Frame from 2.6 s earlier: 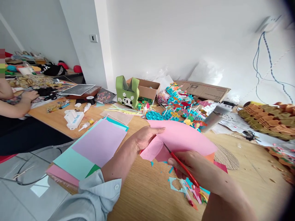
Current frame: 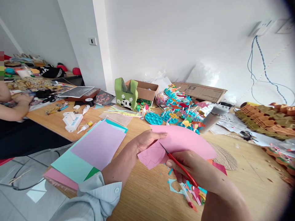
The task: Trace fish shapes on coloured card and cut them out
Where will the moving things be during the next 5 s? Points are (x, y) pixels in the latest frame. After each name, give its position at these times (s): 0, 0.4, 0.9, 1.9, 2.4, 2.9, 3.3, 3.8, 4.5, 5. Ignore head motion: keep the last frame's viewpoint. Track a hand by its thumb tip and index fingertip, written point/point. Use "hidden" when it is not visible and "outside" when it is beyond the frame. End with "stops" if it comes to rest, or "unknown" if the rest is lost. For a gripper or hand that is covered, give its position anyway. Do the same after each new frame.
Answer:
red-handled scissors: (177, 163) (177, 162) (176, 162) (177, 162) (177, 161) (177, 161) (177, 160) (178, 161) outside (210, 136)
large pink card sheet: (183, 142) (182, 142) (183, 142) (183, 142) (183, 141) (183, 140) (184, 140) (188, 144) (164, 121) (174, 126)
small pink card piece: (151, 155) (152, 156) (153, 156) (154, 156) (154, 156) (154, 155) (154, 156) (151, 169) (145, 214) (145, 214)
right hand: (165, 162)/(173, 176) (164, 162)/(173, 176) (163, 161)/(171, 174) (164, 161)/(171, 172) (165, 159)/(173, 173) (164, 160)/(173, 173) (165, 160)/(176, 174) (165, 158)/(177, 174) outside (193, 130)/(197, 130)

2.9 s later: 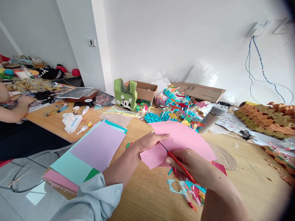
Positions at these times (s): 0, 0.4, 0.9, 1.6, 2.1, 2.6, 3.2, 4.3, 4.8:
red-handled scissors: (176, 161) (176, 160) (177, 161) outside (208, 135) outside (191, 141) (172, 172) (218, 152)
large pink card sheet: (182, 140) (183, 140) (187, 144) (161, 121) (170, 126) (286, 149) hidden (167, 141) (157, 133)
small pink card piece: (153, 155) (153, 156) (150, 169) (142, 213) stops
large orange card sheet: (207, 158) (207, 158) (207, 158) (207, 158) (207, 158) (207, 158) (207, 158) (207, 158) (198, 159)
left hand: (170, 135)/(167, 142) (170, 134)/(173, 142) (169, 133)/(173, 140) (148, 116)/(153, 112) (157, 121)/(164, 120) (161, 124)/(169, 126) (159, 122)/(166, 124) (168, 139)/(169, 137) (156, 126)/(155, 121)
right hand: (163, 160)/(173, 173) (165, 160)/(175, 174) (164, 158)/(177, 174) outside/(294, 151) (192, 130)/(196, 130) outside (191, 146)/(187, 146) (176, 170)/(173, 175) (211, 150)/(214, 148)

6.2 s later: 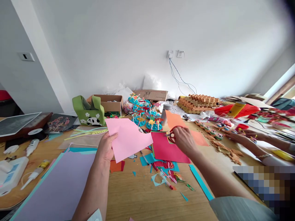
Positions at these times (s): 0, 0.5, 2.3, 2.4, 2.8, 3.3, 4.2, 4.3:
red-handled scissors: (174, 133) (166, 147) hidden (178, 153) (152, 210) (152, 211) (156, 210) (156, 210)
large pink card sheet: (127, 138) (128, 139) (166, 145) stops
large orange card sheet: (180, 125) (173, 145) (171, 163) stops
left hand: (121, 134)/(119, 128) (122, 134)/(120, 128) (125, 133)/(125, 126) (124, 132)/(124, 126) (122, 130)/(123, 124) (128, 141)/(127, 129) outside outside
right hand: (175, 134)/(173, 133) (165, 149)/(162, 151) unknown

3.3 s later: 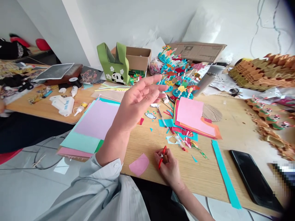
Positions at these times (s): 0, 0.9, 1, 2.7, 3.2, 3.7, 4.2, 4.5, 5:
red-handled scissors: (162, 157) (166, 157) (166, 157) (148, 115) (154, 114) (149, 112) (144, 118) (159, 104) (153, 113)
small pink card piece: (139, 165) (142, 165) (141, 166) (139, 115) (146, 122) (138, 110) (137, 120) stops
left hand: (161, 89)/(162, 76) (140, 180)/(142, 169) (139, 177)/(142, 171) (161, 140)/(164, 128) (145, 121)/(144, 122) (138, 114)/(136, 116) (155, 125)/(155, 132) (160, 130)/(158, 136) (162, 140)/(161, 141)
right hand: (157, 154)/(159, 157) (159, 152)/(163, 155) (160, 152)/(163, 155) (142, 112)/(146, 114) (147, 115)/(152, 114) (140, 112)/(146, 111) (142, 117)/(144, 117) (152, 106)/(154, 106) (153, 114)/(153, 112)

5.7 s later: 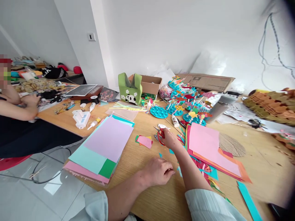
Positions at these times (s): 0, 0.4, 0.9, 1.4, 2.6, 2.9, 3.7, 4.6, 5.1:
red-handled scissors: (170, 147) (177, 157) (180, 176) hidden (195, 186) (169, 204) (143, 193) stops
grey paper fish template: (164, 151) (169, 161) (173, 183) (169, 186) stops
left hand: (174, 172)/(172, 173) (185, 184)/(174, 185) (172, 189)/(164, 187) (116, 164)/(113, 155) (116, 150)/(114, 149) (113, 150)/(110, 147) (107, 149)/(108, 151) (107, 149)/(108, 154) (107, 150)/(107, 157)

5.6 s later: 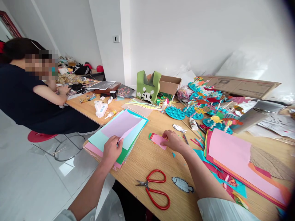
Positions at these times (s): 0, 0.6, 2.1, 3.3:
small pink card piece: (159, 141) (158, 152) stops
lilac card sheet: (121, 125) (121, 124) (121, 125) (77, 119)
mint green card sheet: (117, 136) (117, 136) (117, 136) (122, 132)
small orange card piece: hidden (158, 138) (156, 146) (157, 145)
left hand: (121, 139)/(120, 145) (122, 139)/(121, 145) (122, 139)/(121, 144) (58, 133)/(58, 130)
right hand: (163, 144)/(163, 138) (165, 141)/(159, 139) (163, 144)/(155, 143) (136, 125)/(141, 120)

